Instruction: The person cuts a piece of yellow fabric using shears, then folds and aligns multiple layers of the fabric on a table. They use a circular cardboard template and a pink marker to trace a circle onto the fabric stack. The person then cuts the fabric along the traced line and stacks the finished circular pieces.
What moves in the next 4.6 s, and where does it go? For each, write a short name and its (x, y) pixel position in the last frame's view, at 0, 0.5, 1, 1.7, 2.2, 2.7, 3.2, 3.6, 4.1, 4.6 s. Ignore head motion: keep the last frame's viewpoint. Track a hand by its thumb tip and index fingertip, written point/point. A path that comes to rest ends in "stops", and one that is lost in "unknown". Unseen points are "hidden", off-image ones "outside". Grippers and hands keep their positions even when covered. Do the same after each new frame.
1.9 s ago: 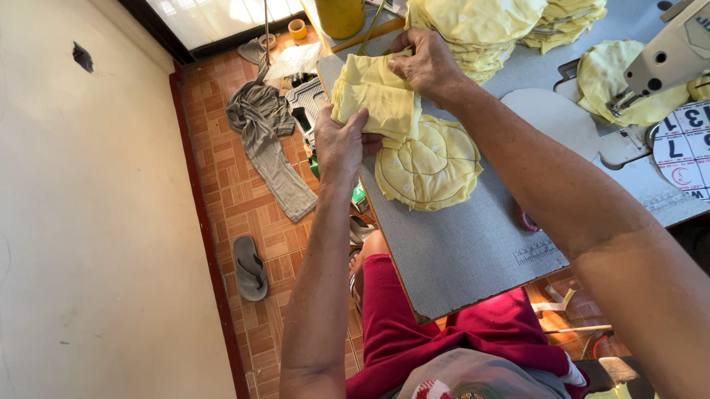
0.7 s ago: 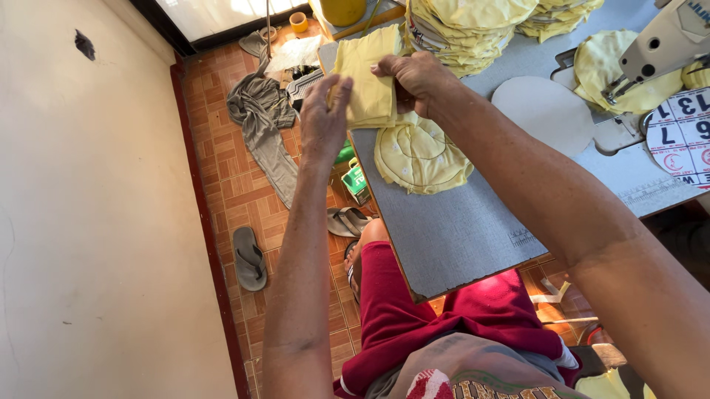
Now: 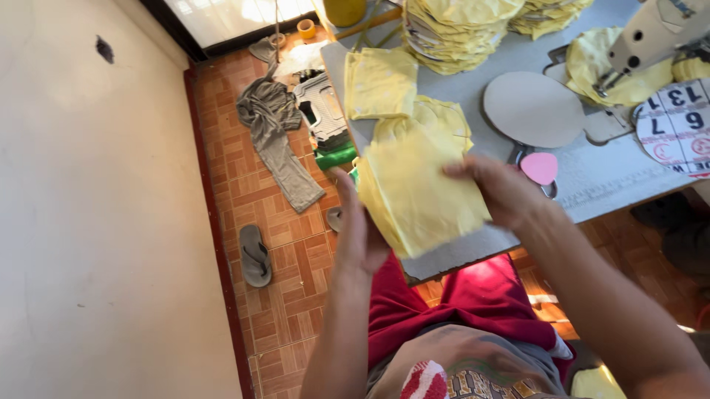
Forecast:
plain yellow fabric square stack: (422, 191) (464, 213) (476, 223) (455, 227) (458, 231) (454, 211) (450, 229) stops
dotted yellow fabric square stack: (380, 82) (380, 82) (380, 82) (380, 82) (380, 82) (380, 82) (380, 82) (375, 92) (364, 87) (398, 43)
left hand: (337, 179)/(392, 165) (428, 204)/(428, 182) (436, 220)/(436, 177) (409, 203)/(426, 191) (421, 205)/(428, 193) (409, 191)/(416, 178) (393, 163)/(364, 150) (355, 93)/(335, 106) (361, 94)/(352, 99) (373, 22)/(360, 22)
right hand: (447, 166)/(429, 167) (493, 192)/(467, 189) (519, 214)/(460, 200) (460, 220)/(441, 217) (468, 225)/(457, 215) (519, 183)/(455, 193) (470, 170)/(483, 172) (406, 81)/(405, 91) (399, 73)/(396, 81) (463, 25)/(423, 46)

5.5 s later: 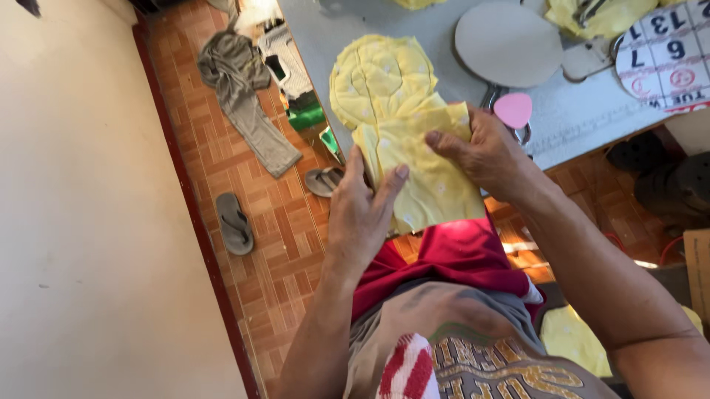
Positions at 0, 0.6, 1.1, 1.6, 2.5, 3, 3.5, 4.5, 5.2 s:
dotted yellow fabric square stack: (422, 166) (420, 182) (420, 182) (420, 182) (373, 174) (389, 150) (376, 62) (434, 2) (434, 2)
round stitched yellow fabric pad: (382, 80) (385, 84) (353, 56) (334, 4) (334, 4) (334, 4) (334, 4) hidden hidden
round calendar-print template: (668, 58) (668, 58) (668, 58) (668, 58) (668, 58) (668, 58) (668, 58) (678, 79) (674, 97)
left hand: (404, 168)/(371, 152) (365, 113)/(338, 106) (324, 87)/(306, 70) (321, 139)/(327, 146) (361, 182)/(344, 170) (383, 163)/(356, 126) (352, 63)/(349, 54) (449, 158)/(437, 142) (462, 167)/(455, 151)
right hand: (428, 135)/(427, 131) (402, 70)/(421, 71) (383, 49)/(381, 39) (443, 100)/(445, 89) (415, 186)/(405, 173) (435, 170)/(412, 143) (420, 46)/(394, 45) outside outside

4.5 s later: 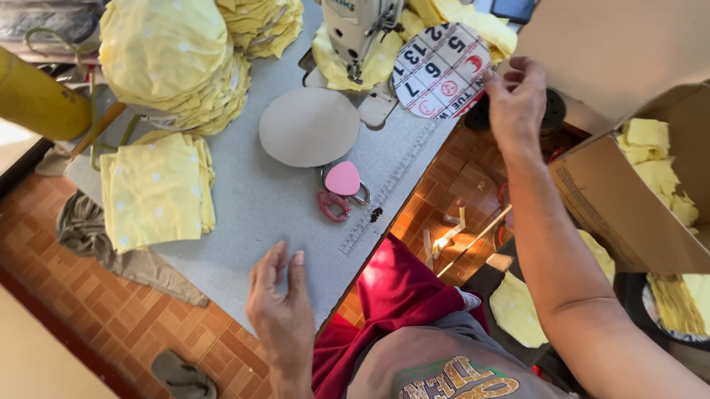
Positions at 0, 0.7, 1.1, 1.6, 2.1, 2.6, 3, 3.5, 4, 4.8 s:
round calendar-print template: (442, 71) (425, 107) (411, 136) outside outside (622, 326) stops
bunch of yellow fabric scraps: (475, 22) (475, 22) (475, 22) (475, 22) (475, 22) (475, 22) (475, 22) (475, 22) (422, 12) outside
left hand: (298, 256)/(283, 244) (319, 249)/(306, 238) (370, 219)/(359, 207) (585, 263)/(582, 252) (593, 286)/(589, 273) (578, 274)/(574, 262) (500, 256)/(498, 244) (362, 235)/(357, 226) (294, 248)/(286, 242) (302, 247)/(295, 242)
right hand: (487, 71)/(513, 58) (486, 111)/(489, 110) (458, 157)/(456, 155) outside outside outside (612, 273)/(611, 273) (495, 152)/(497, 150) (425, 42)/(436, 19) (451, 0)/(457, 6)

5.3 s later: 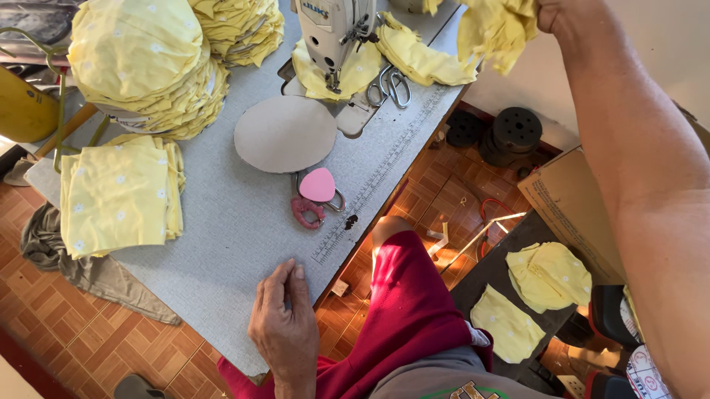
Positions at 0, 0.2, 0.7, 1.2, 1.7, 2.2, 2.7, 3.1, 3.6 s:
bunch of yellow fabric scraps: (497, 30) (477, 25) (429, 15) (432, 23) (432, 23) (432, 23) (432, 23) (432, 23) hidden
half-moon yellow fabric stack: (424, 58) (424, 58) (424, 58) (414, 45) (492, 25) (354, 137) (268, 273) (246, 279) (233, 299)
left hand: (298, 271)/(292, 265) (301, 268)/(296, 260) (301, 267)/(296, 261) (303, 264)/(297, 258) (307, 266)/(300, 260) (341, 218)/(372, 183) (214, 244)/(208, 231) (186, 251)/(185, 234) (190, 309)/(165, 305)

